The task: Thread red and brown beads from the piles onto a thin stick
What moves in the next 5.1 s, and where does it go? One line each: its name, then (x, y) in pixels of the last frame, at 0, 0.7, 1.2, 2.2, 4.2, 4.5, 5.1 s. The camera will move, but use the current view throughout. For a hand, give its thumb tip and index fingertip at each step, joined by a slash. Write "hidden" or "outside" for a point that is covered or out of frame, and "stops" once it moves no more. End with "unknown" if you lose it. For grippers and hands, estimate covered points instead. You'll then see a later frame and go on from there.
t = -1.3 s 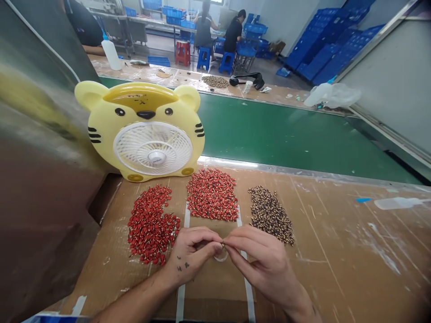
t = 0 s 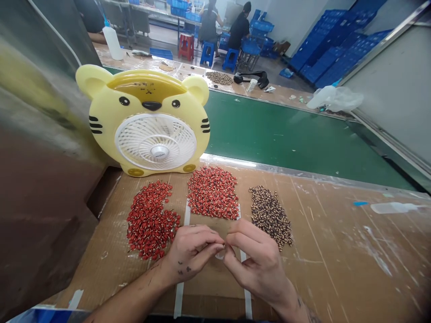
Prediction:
red bead: (224, 245) (223, 242) (225, 243) (223, 246) hidden (211, 234) (218, 237)
brown bead: hidden hidden hidden (226, 247) hidden (238, 224) (239, 230)
left hand: (222, 246)/(227, 250) (222, 244)/(224, 247) (222, 246)/(228, 249) (226, 244)/(226, 252) (217, 234)/(213, 240) (200, 214)/(203, 218) (206, 235)/(210, 240)
right hand: (230, 243)/(225, 256) (231, 240)/(230, 252) (234, 244)/(236, 254) (227, 252)/(226, 248) (210, 243)/(208, 237) (243, 227)/(238, 226) (243, 231)/(239, 234)

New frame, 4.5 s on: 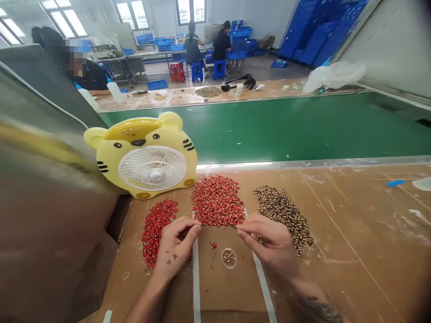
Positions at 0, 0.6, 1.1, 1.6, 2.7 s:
red bead: (213, 245) (221, 246) (228, 248) (232, 247) (232, 246)
brown bead: (237, 231) (241, 237) (238, 246) stops
left hand: (200, 226)/(205, 229) (214, 247)/(220, 251) (226, 249)/(227, 249) (232, 249)/(232, 249) (227, 252)/(235, 251)
right hand: (242, 233)/(237, 233) (245, 237)/(242, 241) (240, 246)/(236, 247) stops

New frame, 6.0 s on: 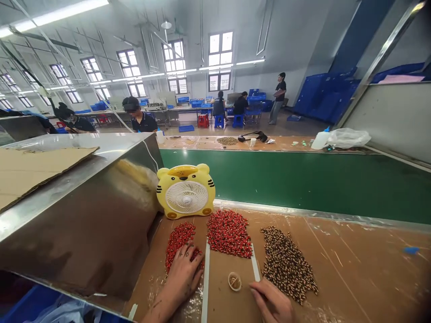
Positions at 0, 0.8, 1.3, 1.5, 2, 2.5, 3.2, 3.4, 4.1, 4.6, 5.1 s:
thin wooden stick: (234, 282) (234, 282) (235, 282) (235, 280) (235, 278) (239, 265) (233, 255) (233, 255) (237, 272) (235, 281) (235, 281)
left hand: (198, 269)/(203, 256) (203, 260)/(208, 264) (219, 249)/(221, 251) (223, 247)/(222, 246) (224, 252)/(225, 252) (223, 252)/(223, 250) (225, 255)/(226, 253) (225, 255)/(225, 253) (224, 252)/(224, 251) stops
right hand: (254, 292)/(248, 291) (242, 271)/(239, 272) (241, 283)/(241, 288) (241, 275)/(242, 284) (240, 277)/(244, 288) (245, 263)/(248, 271) (239, 253)/(240, 259) (239, 255)/(240, 261) (242, 267)/(245, 275) (268, 236)/(264, 236) (263, 230)/(261, 234)

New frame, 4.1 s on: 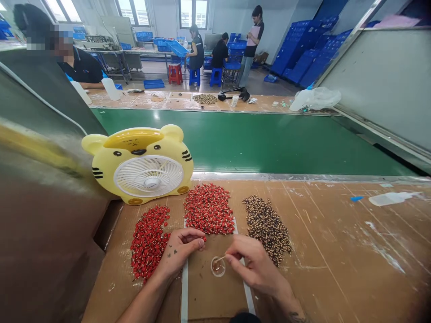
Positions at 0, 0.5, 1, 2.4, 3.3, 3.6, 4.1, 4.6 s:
left hand: (204, 241)/(204, 237) (205, 240)/(205, 238) (206, 241)/(206, 239) (199, 241)/(203, 237) (201, 238)/(204, 235) (181, 218)/(187, 215) (169, 217)/(175, 215) (171, 231)/(173, 237)
right hand: (226, 255)/(230, 264) (250, 208)/(245, 208) (244, 202)/(242, 205) (205, 241)/(199, 241) (206, 237)/(202, 238) (228, 231)/(224, 226) (224, 252)/(221, 250) (218, 265)/(220, 271)

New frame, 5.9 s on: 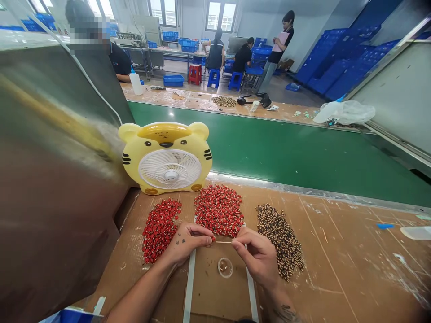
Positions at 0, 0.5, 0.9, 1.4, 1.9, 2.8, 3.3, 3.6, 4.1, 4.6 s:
thin wooden stick: (225, 242) (224, 242) (223, 242) (224, 266) stops
red bead: (213, 240) (214, 241) (213, 240) (213, 239) (212, 238) (213, 239) (213, 236) (214, 237) (213, 237) (210, 230)
brown bead: hidden hidden hidden hidden hidden (222, 237) (217, 236) (216, 237) (215, 238) (211, 232)
left hand: (213, 241)/(214, 237) (215, 243)/(215, 240) (215, 243)/(216, 240) (213, 240)/(213, 239) (212, 239)/(212, 237) (215, 242)/(214, 238) (212, 237)/(214, 236) (212, 238)/(215, 237) (212, 238)/(215, 237) (205, 228)/(208, 226)
right hand: (234, 241)/(234, 250) (231, 242)/(231, 250) (231, 242)/(231, 249) (241, 252)/(246, 258) (261, 225)/(257, 230) (226, 238)/(220, 239) (220, 237)/(219, 236) (219, 239)/(218, 238) (217, 240)/(218, 243) (215, 235)/(214, 233)

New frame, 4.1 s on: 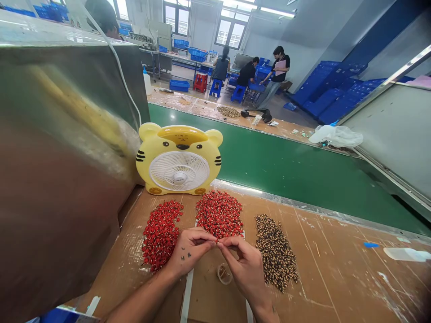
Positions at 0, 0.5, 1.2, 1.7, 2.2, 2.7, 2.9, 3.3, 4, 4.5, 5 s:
thin wooden stick: (224, 273) (224, 273) (224, 273) (224, 273) (223, 272) (223, 272) (223, 272) (223, 271) (232, 263) (226, 252) (225, 253)
left hand: (216, 243)/(219, 242) (209, 232)/(211, 231) (189, 214)/(198, 211) (185, 243)/(189, 251) (188, 234)/(195, 239) (188, 234)/(196, 234) (187, 235)/(194, 232) (204, 241)/(208, 241) (218, 252)/(217, 247) (219, 255)/(218, 250) (219, 255)/(219, 250)
right hand: (221, 245)/(221, 248) (219, 239)/(218, 237) (245, 259)/(241, 261) (229, 266)/(228, 274) (227, 273)/(228, 281) (228, 271)/(231, 281) (227, 271)/(231, 281) (229, 267)/(232, 279) (241, 261)/(244, 272) (236, 251)/(237, 262) (236, 251)/(236, 262)

